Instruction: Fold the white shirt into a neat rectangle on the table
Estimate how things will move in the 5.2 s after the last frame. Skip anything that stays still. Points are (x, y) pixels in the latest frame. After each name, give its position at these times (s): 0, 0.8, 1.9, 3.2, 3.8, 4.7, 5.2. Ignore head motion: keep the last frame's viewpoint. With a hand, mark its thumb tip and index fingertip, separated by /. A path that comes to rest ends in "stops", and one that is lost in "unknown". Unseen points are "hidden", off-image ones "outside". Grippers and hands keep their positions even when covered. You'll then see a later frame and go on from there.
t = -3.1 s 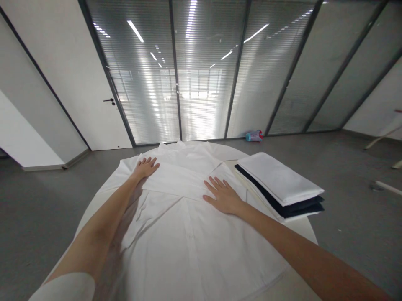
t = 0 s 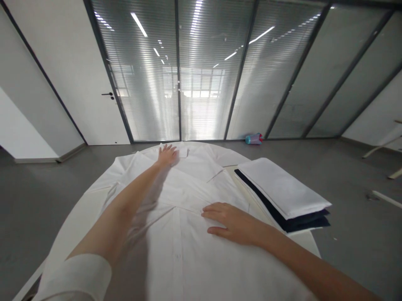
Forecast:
white long-sleeved shirt: (182, 212) (191, 224) (187, 222) (163, 218) (161, 218) (163, 217) (165, 213)
left hand: (177, 153)/(176, 149) (217, 194)/(219, 195) (257, 268)/(247, 268) outside outside outside unknown
right hand: (207, 232)/(200, 217) (231, 179)/(221, 177) (215, 164)/(219, 163) (172, 166)/(175, 168) (167, 164)/(176, 156) (165, 163)/(176, 155) (166, 156)/(173, 149)

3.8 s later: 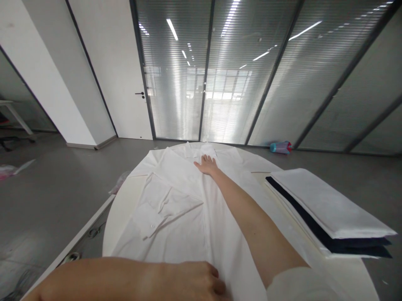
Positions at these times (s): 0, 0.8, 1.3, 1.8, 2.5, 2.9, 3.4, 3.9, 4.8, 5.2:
white long-sleeved shirt: (193, 211) (194, 210) (193, 208) (193, 209) (193, 208) (194, 207) (206, 213) (210, 214) (210, 212) (208, 206)
right hand: (195, 162)/(202, 156) (193, 161)/(202, 154) (194, 154)/(200, 149) (146, 242)/(142, 242) (104, 293)/outside (103, 277)/(102, 281) (199, 297)/outside outside outside outside

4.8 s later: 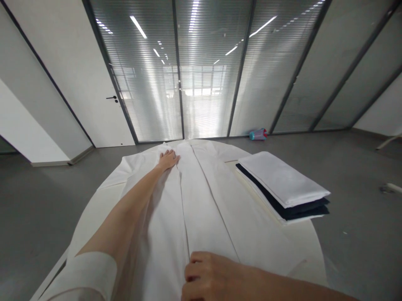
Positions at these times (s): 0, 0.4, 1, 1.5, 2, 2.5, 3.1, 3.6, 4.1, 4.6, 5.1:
white long-sleeved shirt: (185, 207) (184, 203) (185, 209) (186, 216) (186, 216) (184, 217) (184, 213) (184, 214) (185, 213) (182, 185) (182, 188)
left hand: (179, 156)/(176, 154) (177, 154)/(175, 150) (193, 172)/(193, 164) (161, 215)/(179, 207) outside (124, 276)/(160, 268) (137, 287)/(158, 270) (130, 289)/(154, 267) (141, 269)/(166, 247) (152, 203)/(150, 215) (146, 222)/(150, 206)
right hand: outside outside/(199, 299) outside (229, 236)/(215, 236) (239, 260)/(216, 252) outside/(225, 278) (252, 278)/(233, 273) (248, 261)/(230, 258) (234, 234)/(211, 231) (211, 196)/(209, 194) (214, 201)/(214, 191)

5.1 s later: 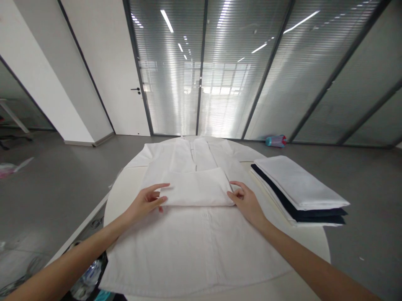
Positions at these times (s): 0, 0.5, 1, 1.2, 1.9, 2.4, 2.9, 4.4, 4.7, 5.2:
left hand: (169, 197)/(170, 187) (168, 203)/(169, 202) (169, 202)/(169, 203) (167, 201)/(168, 199) (194, 198)/(196, 181) (186, 189)/(185, 177) (167, 201)/(168, 191) (180, 174)/(180, 170) (172, 171)/(171, 169) (173, 173)/(171, 170)
right hand: (228, 192)/(228, 185) (231, 200)/(229, 198) (231, 199)/(229, 198) (234, 201)/(230, 200) (202, 196)/(202, 180) (219, 189)/(220, 176) (231, 198)/(229, 188) (220, 185)/(221, 176) (223, 184)/(224, 173) (224, 182)/(226, 172)

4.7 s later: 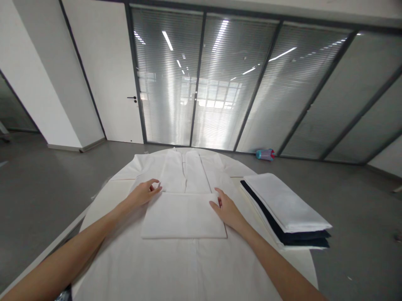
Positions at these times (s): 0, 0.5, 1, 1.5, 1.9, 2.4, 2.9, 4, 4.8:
white long-sleeved shirt: (186, 197) (186, 197) (186, 196) (187, 196) (190, 205) (190, 207) (190, 208) (190, 212) (189, 214)
left hand: (161, 186)/(160, 183) (161, 187)/(160, 184) (161, 189)/(160, 188) (164, 188)/(163, 177) (166, 196)/(166, 184) unknown
right hand: (212, 200)/(214, 188) (213, 198)/(216, 187) (212, 202)/(213, 188) (212, 202)/(215, 185) (218, 218)/(215, 194) (202, 165)/(202, 162) (201, 157)/(200, 155) (207, 192)/(205, 184) (188, 182)/(189, 174)

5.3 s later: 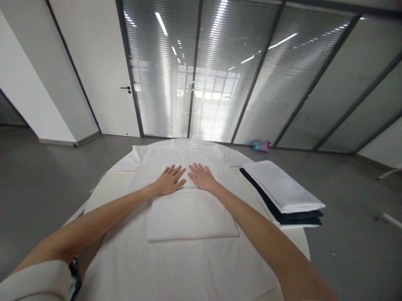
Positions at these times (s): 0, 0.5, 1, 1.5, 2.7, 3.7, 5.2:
white long-sleeved shirt: (190, 201) (191, 201) (191, 203) (190, 204) (192, 202) (191, 173) (187, 165)
left hand: (184, 181)/(185, 171) (159, 208)/(162, 196) (153, 234)/(160, 214) (152, 240)/(158, 232) (152, 235)/(162, 228) (168, 176)/(168, 178) (177, 152)/(173, 150)
right hand: (187, 175)/(189, 166) (224, 195)/(224, 191) (230, 217)/(229, 203) (230, 221)/(227, 214) (223, 207)/(211, 200) (214, 177)/(213, 177) (196, 152)/(199, 150)

